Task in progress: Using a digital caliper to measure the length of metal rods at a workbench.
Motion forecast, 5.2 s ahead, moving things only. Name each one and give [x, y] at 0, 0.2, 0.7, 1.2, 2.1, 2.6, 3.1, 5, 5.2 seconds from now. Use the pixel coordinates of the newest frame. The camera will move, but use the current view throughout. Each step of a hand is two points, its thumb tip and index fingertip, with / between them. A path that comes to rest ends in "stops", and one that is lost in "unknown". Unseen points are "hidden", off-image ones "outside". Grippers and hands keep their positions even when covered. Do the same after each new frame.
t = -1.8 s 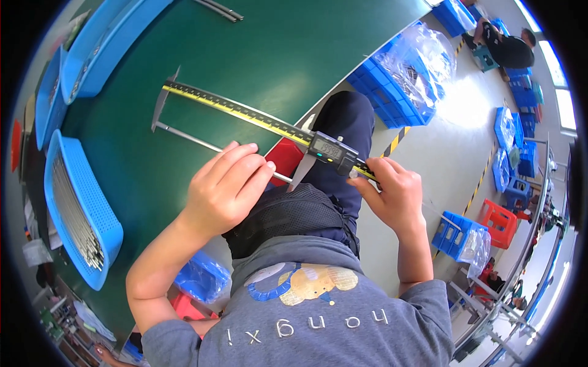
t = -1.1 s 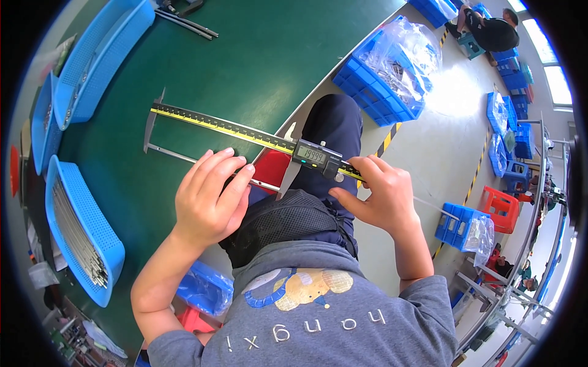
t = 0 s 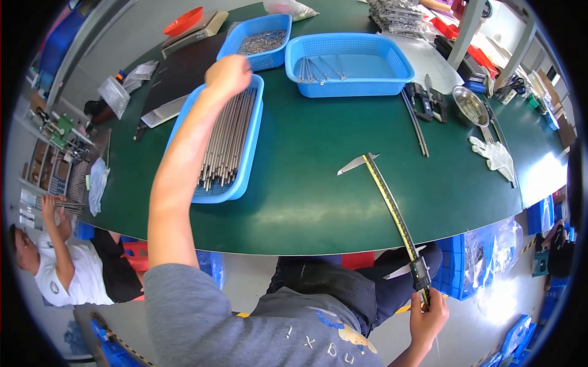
thin steel rod: hidden hidden [328, 147] [365, 230] [364, 225] [364, 225] [362, 220] [367, 223] [364, 219]
left hand: [249, 75]/[248, 71] [235, 105]/[226, 106] [331, 159]/[347, 153] [368, 265]/[379, 260] [370, 262]/[376, 256] [369, 260]/[375, 255] [365, 250]/[377, 246] [367, 250]/[377, 248] [364, 245]/[378, 244]

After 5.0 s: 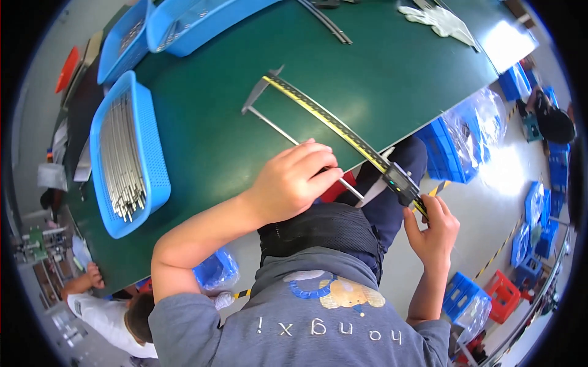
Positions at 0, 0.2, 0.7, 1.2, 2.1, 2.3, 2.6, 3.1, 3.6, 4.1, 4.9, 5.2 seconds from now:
digital caliper: [356, 143] [351, 139] [341, 145] [340, 143] [355, 131] [354, 132] [351, 134] [343, 140] [352, 143] [350, 142] [346, 140] [343, 140]
thin steel rod: [307, 150] [301, 148] [297, 154] [293, 157] hidden hidden hidden hidden hidden hidden hidden hidden
thin steel rod: hidden hidden hidden hidden hidden hidden hidden [124, 143] [299, 174] [304, 154] [297, 151] [295, 151]
left hand: [323, 179]/[332, 172] [317, 175]/[331, 168] [310, 180]/[329, 165] [320, 196]/[329, 184] [130, 84]/[126, 84] [128, 111]/[123, 112] [128, 116]/[127, 117] [118, 117]/[116, 125] [325, 212]/[336, 204] [333, 191]/[337, 184] [316, 183]/[327, 171] [311, 179]/[323, 168]
right hand: [402, 209]/[418, 201] [406, 207]/[419, 198] [391, 214]/[410, 199] [390, 206]/[409, 195] [408, 195]/[420, 191] [407, 195]/[419, 189] [401, 199]/[416, 192] [395, 200]/[411, 191] [398, 206]/[414, 192] unknown

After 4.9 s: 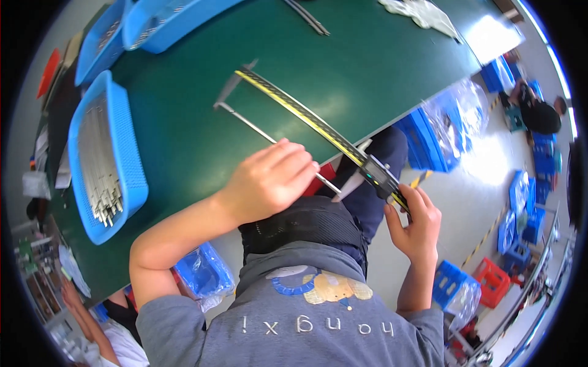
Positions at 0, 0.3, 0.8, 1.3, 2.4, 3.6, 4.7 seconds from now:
digital caliper: [331, 135] [328, 135] [323, 141] [321, 137] [340, 127] [335, 130] [340, 137]
thin steel rod: hidden hidden hidden hidden hidden [293, 173] [286, 152]
left hand: [300, 178]/[311, 166] [295, 175]/[307, 164] [291, 179]/[312, 166] [297, 179]/[306, 168] [107, 102]/[99, 101] [327, 212]/[341, 203] [320, 194]/[329, 181]
right hand: [388, 204]/[399, 188] [384, 204]/[396, 191] [371, 212]/[391, 190] [371, 207]/[390, 186] [392, 195]/[402, 183] [388, 198]/[402, 184] [388, 202]/[402, 188]

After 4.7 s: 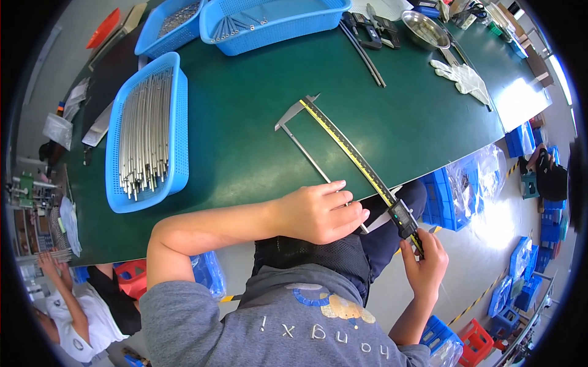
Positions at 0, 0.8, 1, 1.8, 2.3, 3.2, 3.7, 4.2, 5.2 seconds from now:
digital caliper: [371, 176] [361, 173] [359, 173] [361, 174] [358, 177] [365, 176] [365, 172] stops
left hand: [347, 223]/[358, 213] [336, 213]/[343, 206] stops
right hand: [401, 242]/[416, 233] [395, 242]/[411, 238] [397, 245]/[411, 237] [396, 246]/[412, 242] [387, 246]/[407, 240] [395, 247]/[410, 242] [398, 244]/[414, 239] [399, 245]/[414, 240] [394, 244]/[411, 244]

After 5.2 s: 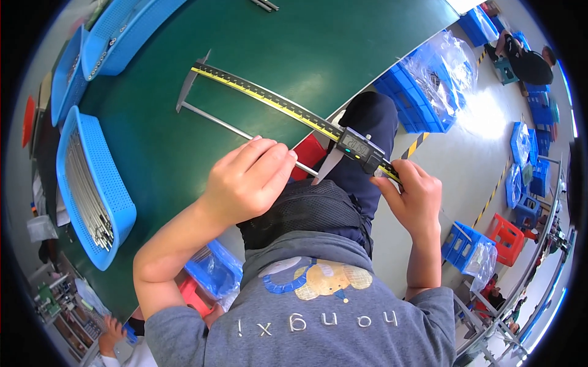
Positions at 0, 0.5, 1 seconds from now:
left hand: [282, 166]/[287, 156] [274, 164]/[287, 146] [271, 163]/[286, 140]
right hand: [371, 179]/[392, 172] [363, 181]/[385, 173] [358, 190]/[384, 170]

